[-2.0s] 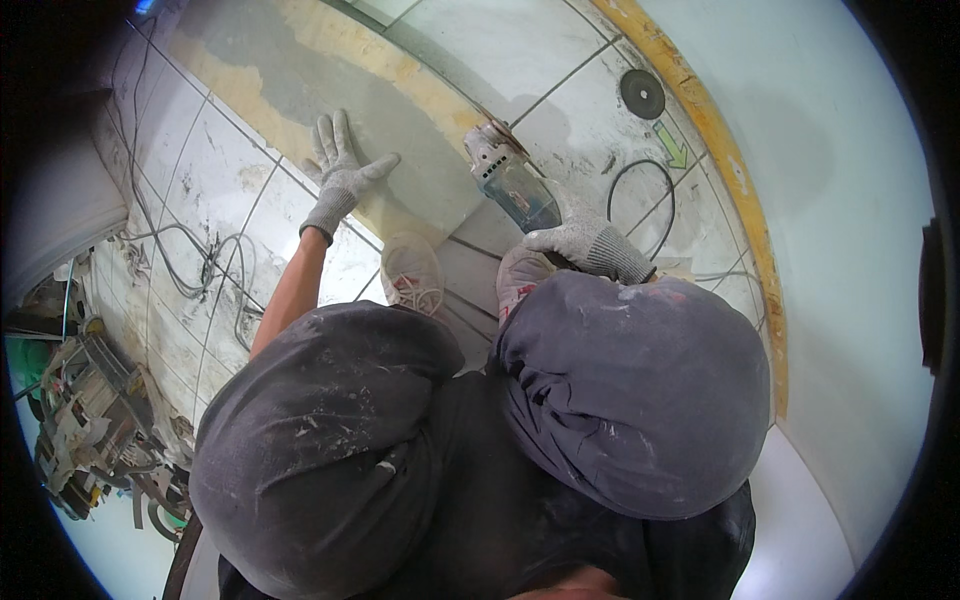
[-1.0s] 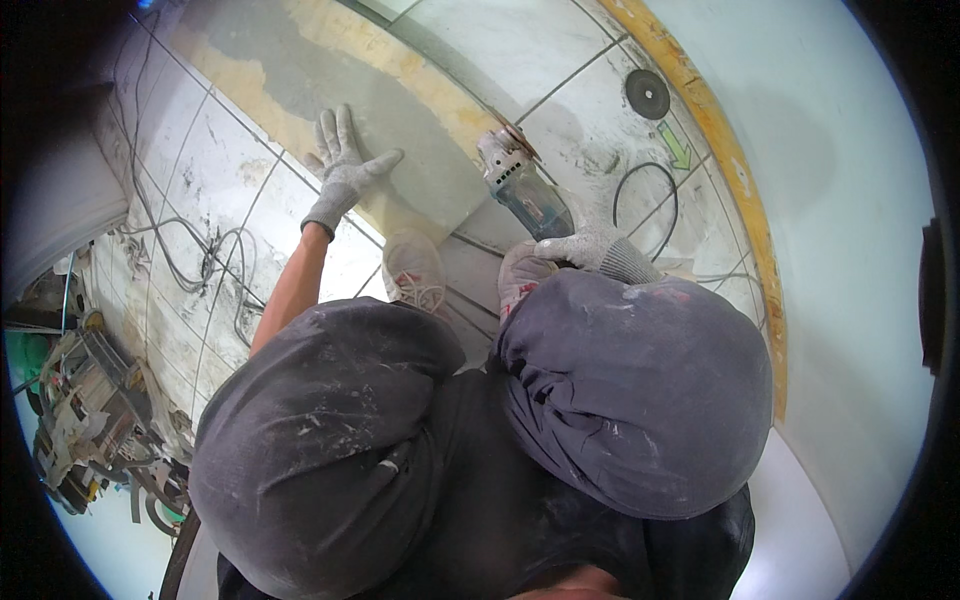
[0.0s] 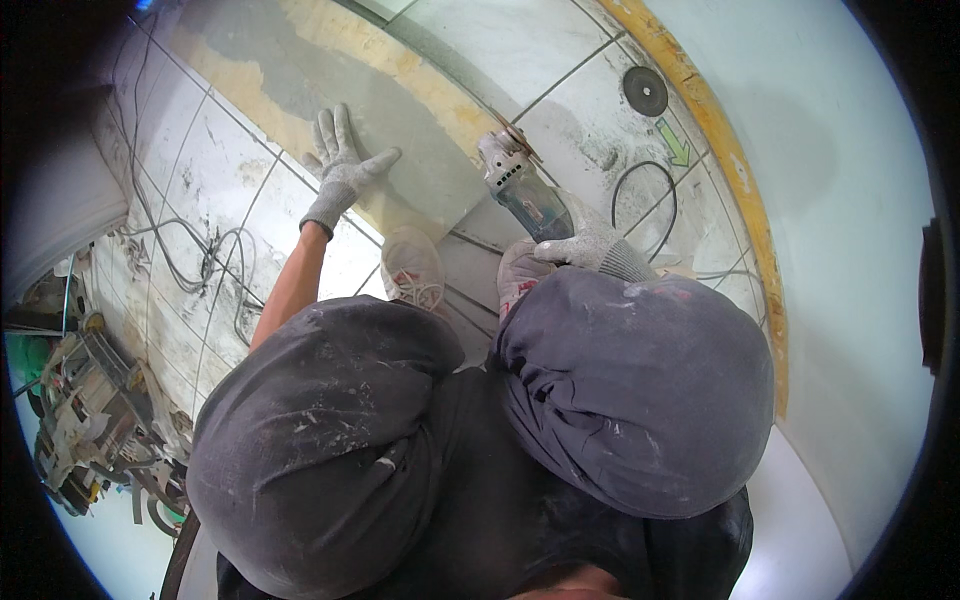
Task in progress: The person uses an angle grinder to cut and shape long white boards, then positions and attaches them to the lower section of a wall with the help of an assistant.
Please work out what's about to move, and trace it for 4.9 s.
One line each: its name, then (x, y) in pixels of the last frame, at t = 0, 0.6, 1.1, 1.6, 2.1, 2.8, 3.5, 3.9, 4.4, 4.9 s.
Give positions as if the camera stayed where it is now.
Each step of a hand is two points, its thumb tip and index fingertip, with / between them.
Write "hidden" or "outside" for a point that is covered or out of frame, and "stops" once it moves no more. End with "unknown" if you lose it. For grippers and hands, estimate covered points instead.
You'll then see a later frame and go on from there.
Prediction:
teal angle grinder: (531, 199) (532, 200) (533, 202) (537, 205) (575, 161) (596, 113) (572, 109) (578, 88) (579, 86) (591, 88)
long white board: (322, 87) (321, 88) (322, 86) (322, 87) (333, 90) (334, 95) (334, 95) (333, 77) stops
right hand: (538, 252)/(543, 191) (540, 251)/(543, 193) (541, 252)/(543, 195) (545, 258)/(544, 198) (571, 208)/(569, 168) (575, 148)/(569, 129) (554, 145)/(560, 112) (564, 128)/(603, 90) stops

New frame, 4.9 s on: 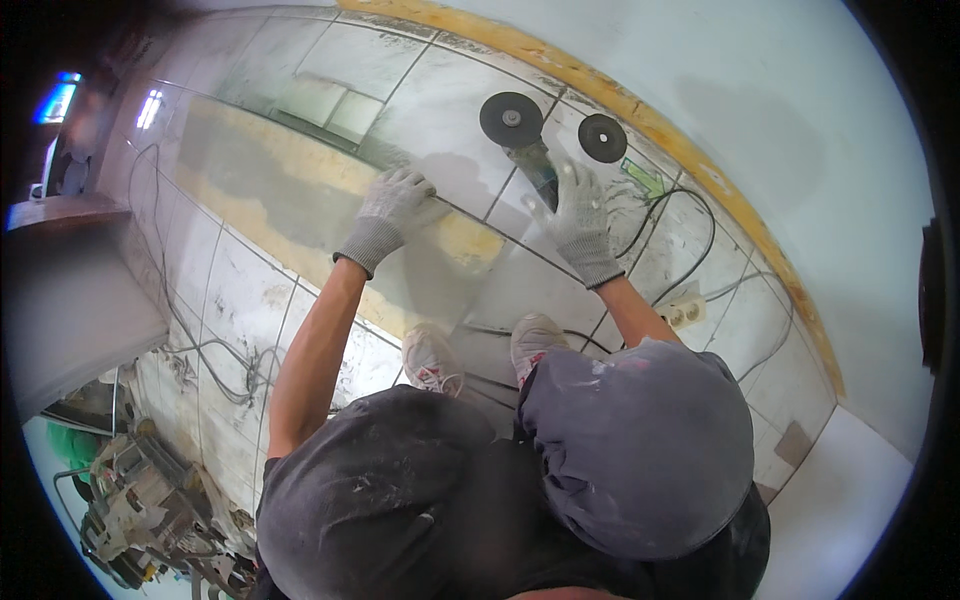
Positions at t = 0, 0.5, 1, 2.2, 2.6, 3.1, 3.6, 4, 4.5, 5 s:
teal angle grinder: (535, 165) (529, 144) (529, 144) (529, 144) (529, 144) (529, 144) (529, 144) (529, 144) hidden hidden
long white board: (322, 202) (301, 209) (314, 241) (331, 282) (316, 320) (243, 414) hidden hidden hidden hidden
left hand: (443, 208)/(430, 195) (409, 246)/(393, 210) (318, 256)/(308, 212) (191, 239)/(202, 241) (208, 315)/(215, 314) (147, 477)/(165, 451) unknown
right hand: (533, 200)/(557, 153) (460, 287)/(457, 249) (470, 300)/(457, 256) (556, 308)/(545, 316) (513, 346)/(508, 364) (722, 315)/(709, 362) unknown

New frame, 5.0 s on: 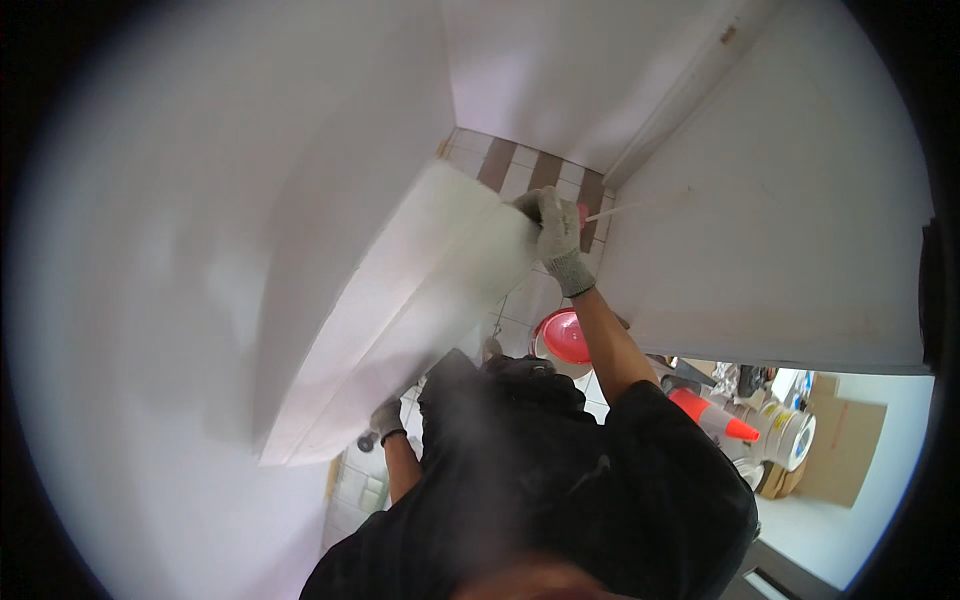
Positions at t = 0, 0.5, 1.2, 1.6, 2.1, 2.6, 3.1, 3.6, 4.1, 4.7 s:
long white board: (405, 307) (363, 276) (456, 108) hidden hidden hidden hidden hidden outside outside
white and brown panelled door: (578, 67) (578, 67) (578, 67) outside outside outside outside outside stops
left hand: (387, 393)/(380, 392) (383, 351)/(378, 361) unknown
right hand: (538, 199)/(519, 207) (474, 115)/(461, 132) (529, 47)/(516, 52) (625, 27)/(623, 34) (634, 24)/(636, 32) (638, 18)/(641, 27) outside/(622, 3) (651, 5)/(632, 18) outside outside

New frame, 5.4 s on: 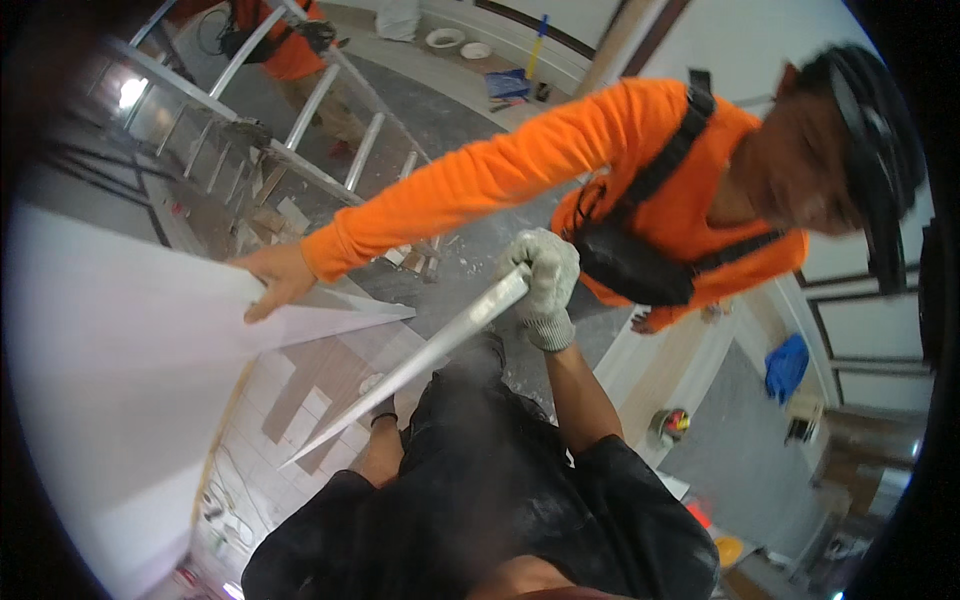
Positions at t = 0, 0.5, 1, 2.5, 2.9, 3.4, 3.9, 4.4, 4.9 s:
long white board: (420, 360) (447, 357) (479, 303) (417, 324) (427, 329) (425, 332) (422, 332) (414, 321) (384, 309)
white and brown panelled door: (127, 315) (127, 315) (127, 315) (248, 533) (252, 535) (283, 514) (290, 491) (308, 431) (308, 431)
left hand: (387, 372)/(380, 373) (444, 377)/(439, 377) (462, 432)/(452, 454) (297, 597)/outside outside outside outside (419, 434)/(414, 433) (470, 396)/(472, 400)
right hand: (552, 264)/(518, 274) (517, 281)/(493, 245) (516, 274)/(489, 265) (436, 287)/(440, 264) (440, 304)/(442, 284) (431, 309)/(431, 289) (424, 306)/(424, 283) (410, 293)/(408, 272) (388, 303)/(386, 286)

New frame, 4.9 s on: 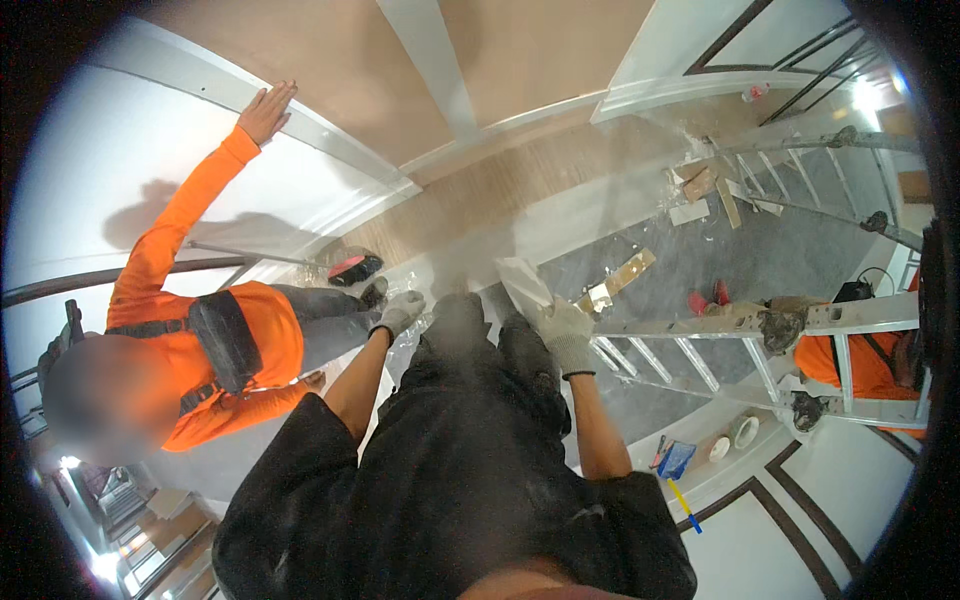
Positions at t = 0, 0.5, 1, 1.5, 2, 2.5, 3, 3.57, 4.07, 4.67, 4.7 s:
long white board: (528, 292) (517, 249) (528, 181) (519, 178) (509, 173) (480, 153) (512, 145) (482, 152) stops
left hand: (414, 306)/(410, 302) (475, 246)/(455, 208) (472, 217)/(471, 211) (501, 188)/(504, 183) (522, 161)/(521, 162) (527, 136)/(525, 135) (472, 155)/(467, 145) (393, 193)/(388, 191) (396, 183)/(396, 186) stops
right hand: (530, 303)/(547, 304) (545, 276)/(553, 250) (581, 151)/(576, 139) (618, 157)/(616, 145) (600, 138)/(603, 132) (598, 124)/(600, 118) (589, 121)/(595, 115) (598, 122)/(600, 116) (603, 114)/(606, 110) stops

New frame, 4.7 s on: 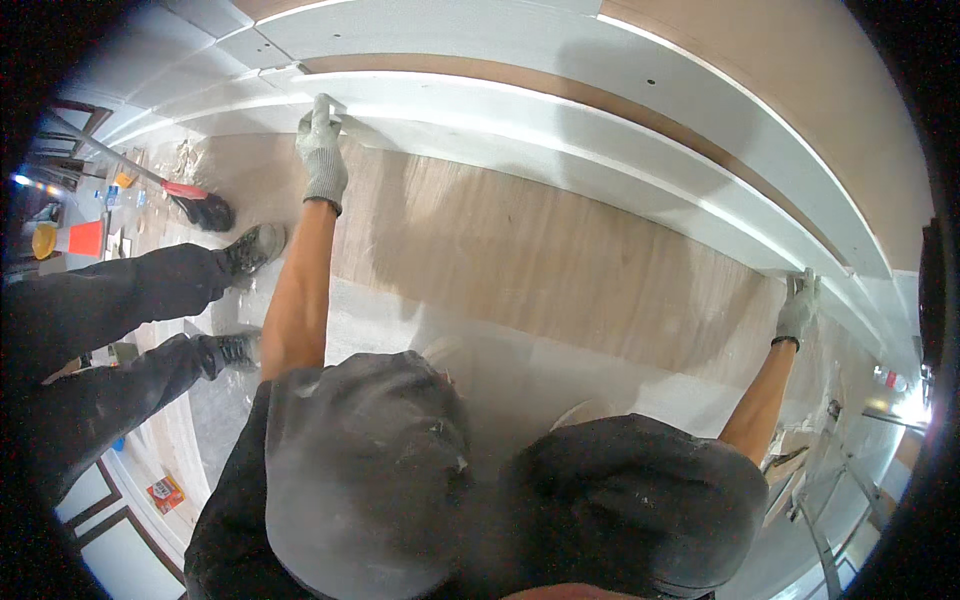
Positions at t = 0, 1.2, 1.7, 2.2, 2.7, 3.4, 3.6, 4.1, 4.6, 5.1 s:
long white board: (578, 147) (557, 231) (584, 220) (586, 237) (633, 243) (643, 211) (636, 194) (641, 178) (649, 175) (576, 149)
left hand: (317, 96)/(325, 107) (244, 189)/(284, 178) (245, 167)/(281, 160) (243, 168)/(281, 167) (241, 152)/(274, 152) (259, 108)/(296, 104) (267, 105)/(276, 96) (320, 97)/(308, 90) (335, 96)/(316, 84) (314, 96)/(311, 97)
right hand: (809, 273)/(816, 271) (787, 331)/(788, 315) (806, 325)/(807, 310) (792, 338)/(800, 325) (812, 336)/(811, 324) (808, 307)/(816, 296) (801, 288)/(809, 289) (801, 270)/(806, 278) (800, 256)/(821, 273) (826, 279)/(834, 270)

